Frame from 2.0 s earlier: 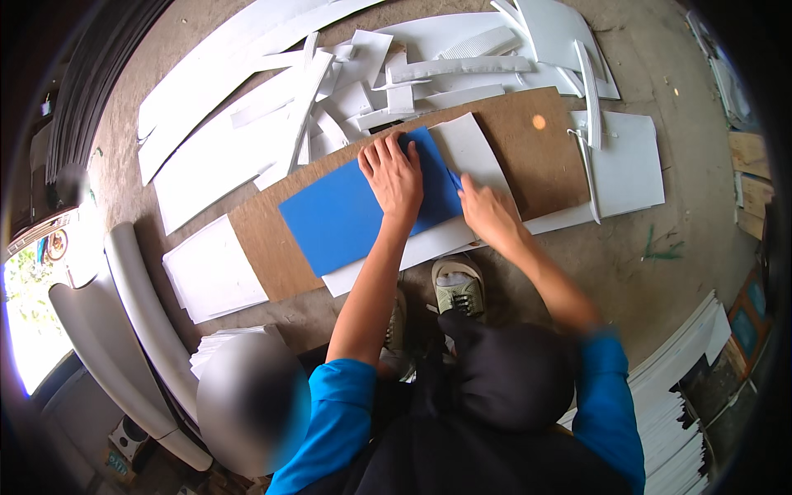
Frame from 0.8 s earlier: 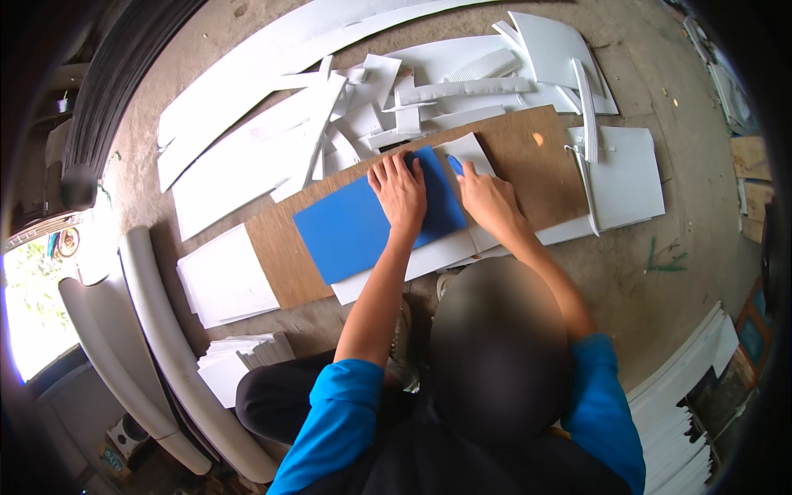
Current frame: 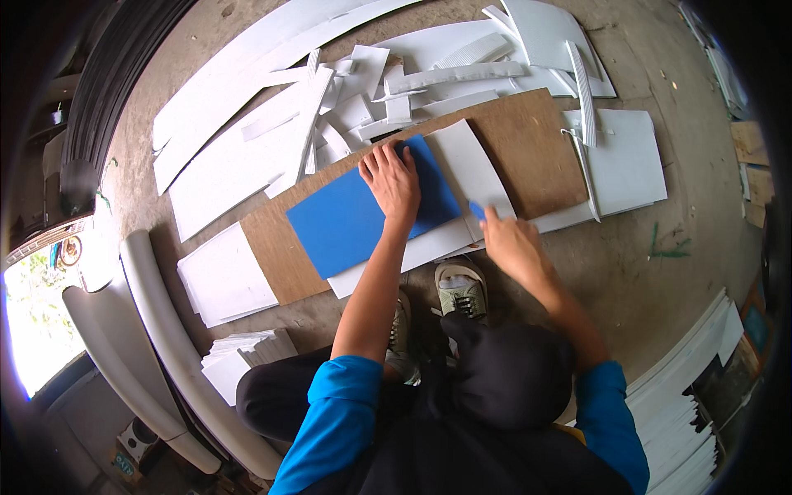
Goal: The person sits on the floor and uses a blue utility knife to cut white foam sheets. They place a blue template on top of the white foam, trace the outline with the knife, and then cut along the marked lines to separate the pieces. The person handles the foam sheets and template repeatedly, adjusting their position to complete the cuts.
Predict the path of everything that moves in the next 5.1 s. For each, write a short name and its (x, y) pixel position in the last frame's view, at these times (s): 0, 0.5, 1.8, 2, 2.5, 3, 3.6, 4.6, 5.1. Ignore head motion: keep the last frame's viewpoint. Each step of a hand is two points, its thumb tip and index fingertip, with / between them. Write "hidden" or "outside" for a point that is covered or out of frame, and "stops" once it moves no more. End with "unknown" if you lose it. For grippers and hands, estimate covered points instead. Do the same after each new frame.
blue utility knife: (478, 212) (434, 142) (507, 121) (477, 102) (361, 172) (417, 139) (649, 78) (552, 101) (472, 162)
blue rectangular template: (369, 209) (374, 209) (370, 207) (342, 207) (332, 240) (327, 220) (461, 148) stops
white foam sheet: (433, 236) (433, 236) (446, 206) (407, 238) (340, 333) (353, 280) (330, 150) (300, 286) (278, 250)
left hand: (407, 149)/(395, 142) (408, 149)/(397, 144) (415, 202)/(377, 162) (368, 240)/(319, 181) (334, 349)/(271, 296) (330, 278)/(265, 212) (266, 156)/(241, 151) (315, 196)/(254, 138) (285, 190)/(268, 165)
right hand: (485, 219)/(493, 213) (439, 152)/(448, 151) (493, 137)/(503, 142) (442, 142)/(485, 119) (303, 236)/(348, 169) (352, 173)/(401, 137) (585, 46)/(619, 73) (477, 90)/(527, 98) (461, 178)/(464, 130)

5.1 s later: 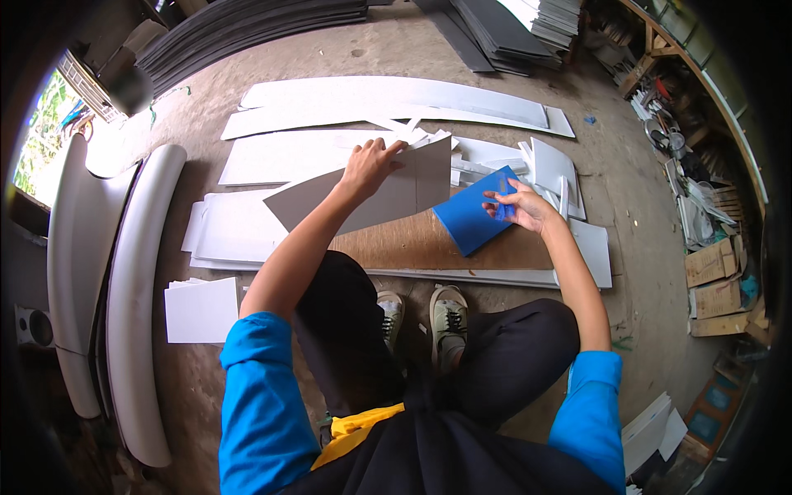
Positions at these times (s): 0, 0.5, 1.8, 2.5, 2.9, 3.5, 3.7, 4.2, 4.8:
blue utility knife: (504, 196) (488, 160) (430, 182) (422, 172) (426, 178) (431, 184) (427, 178) (432, 183) (424, 179)
left hand: (402, 163)/(405, 144) (404, 168)/(409, 149) (409, 161)/(400, 160) (409, 167)/(401, 161) (409, 164)/(398, 160) (410, 168)/(401, 163) (410, 171)/(402, 164) (409, 171)/(401, 165) (416, 164)/(411, 157)
right hand: (500, 195)/(502, 183) (490, 168)/(489, 185) (434, 194)/(443, 200) (424, 183)/(435, 188) (427, 188)/(438, 194) (432, 195)/(443, 202) (429, 188)/(440, 197) (434, 192)/(444, 202) (426, 188)/(436, 196)

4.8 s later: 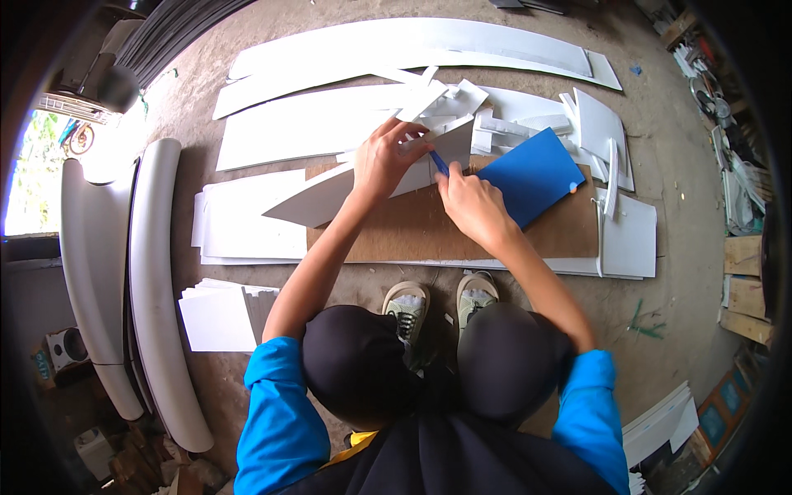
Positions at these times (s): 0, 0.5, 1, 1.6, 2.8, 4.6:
blue utility knife: (441, 163) (442, 162) (444, 159) (437, 158) (436, 168) (437, 185)
left hand: (429, 145)/(421, 134) (428, 138)/(417, 133) (432, 140)/(422, 136) (431, 141)/(422, 136) (434, 157)/(419, 147) (436, 161)/(423, 147)
right hand: (444, 177)/(457, 183) (449, 177)/(462, 184) (450, 175)/(465, 173) (442, 173)/(457, 172) (448, 188)/(451, 186) (441, 197)/(443, 188)

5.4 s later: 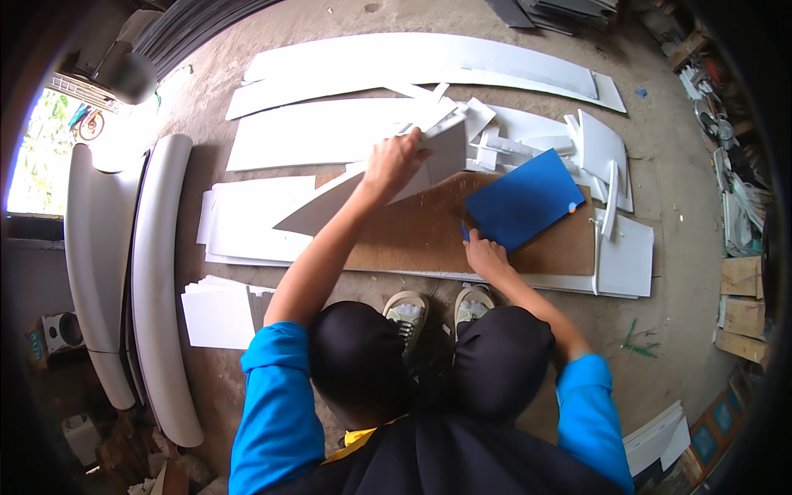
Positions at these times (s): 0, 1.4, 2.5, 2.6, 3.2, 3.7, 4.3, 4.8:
blue utility knife: (465, 231) (493, 133) (554, 114) (520, 114) (561, 150) (565, 247) (564, 203) (623, 153)
blue rectangular template: (523, 200) (523, 200) (523, 200) (523, 200) (523, 200) (523, 200) (537, 178) (555, 161)
white foam sheet: (384, 179) (383, 207) (409, 212) (411, 206) (443, 89) (418, 228) (454, 202) (457, 216)
left hand: (432, 151)/(418, 138) (360, 140)/(357, 134) (351, 134)/(362, 130) (353, 138)/(362, 132) (336, 145)/(334, 147) (340, 227)/(343, 217) (383, 207)/(382, 198) (378, 208)/(362, 196)
right hand: (468, 239)/(476, 237) (486, 159)/(490, 137) (527, 116)/(536, 113) (492, 126)/(505, 116) (545, 126)/(546, 129) (551, 234)/(559, 235) (551, 191)/(560, 193) (601, 150)/(611, 144)

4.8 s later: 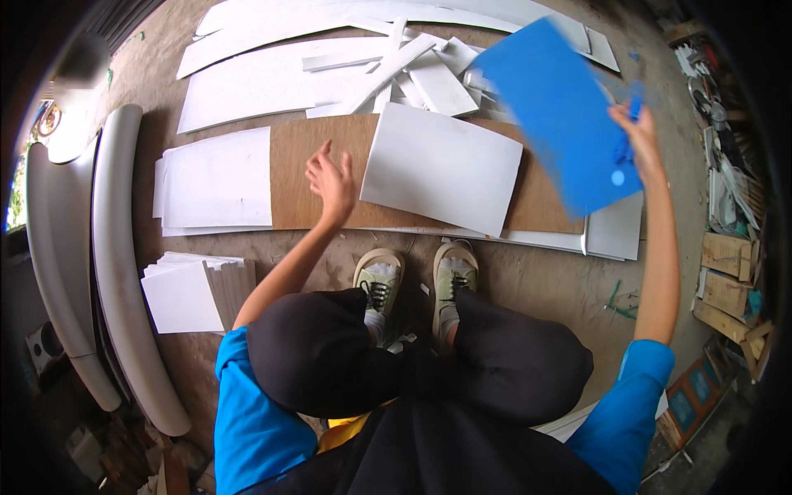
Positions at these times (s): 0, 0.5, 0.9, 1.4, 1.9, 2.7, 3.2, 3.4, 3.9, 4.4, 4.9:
blue utility knife: (632, 118) (557, 174) (530, 189) (529, 167) (537, 156) (531, 162) (529, 163) (528, 163) (528, 163) (529, 163) (532, 170)
blue rectangular template: (559, 114) (442, 175) (438, 183) (438, 156) (438, 153) (439, 160) (439, 159) (439, 160) (441, 158) stops
white foam sheet: (441, 167) (448, 150) (438, 158) (437, 140) stops
left hand: (349, 158)/(330, 145) (380, 158)/(365, 139) (384, 201)/(364, 171) (375, 161)/(359, 138) (364, 158)/(355, 139) (364, 164)/(357, 145) (366, 166)/(357, 145) (368, 166)/(356, 143) (368, 162)/(358, 138) (368, 163)/(358, 139) (451, 202)/(454, 153)
right hand: (610, 110)/(618, 106) (532, 173)/(547, 169) (507, 195)/(524, 192) (505, 173)/(525, 167) (510, 161)/(530, 156) (504, 170)/(524, 164) (503, 170)/(524, 165) (503, 170)/(523, 166) (502, 172)/(524, 167) (502, 171)/(524, 167) (509, 174)/(524, 173)

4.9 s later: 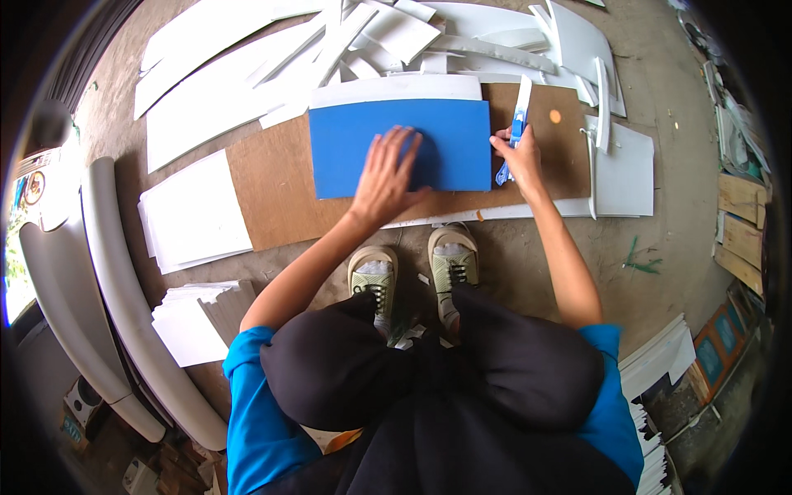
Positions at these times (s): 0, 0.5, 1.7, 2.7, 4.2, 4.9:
blue utility knife: (516, 129) (511, 149) (515, 129) (519, 127) (444, 149) (438, 138)
blue rectangular template: (401, 147) (398, 147) (403, 142) (401, 143) (359, 156) (364, 156)
white foam sheet: (397, 118) (397, 118) (397, 118) (397, 118) (388, 142) (386, 137)
left hand: (426, 187)/(416, 133) (483, 195)/(490, 142) (344, 152)/(302, 129) (337, 206)/(325, 176) (330, 179)/(304, 165) (345, 190)/(313, 172)
right hand: (490, 138)/(508, 133) (487, 160)/(503, 152) (487, 137)/(502, 123) (495, 136)/(510, 121) (437, 176)/(450, 150) (420, 165)/(428, 147)

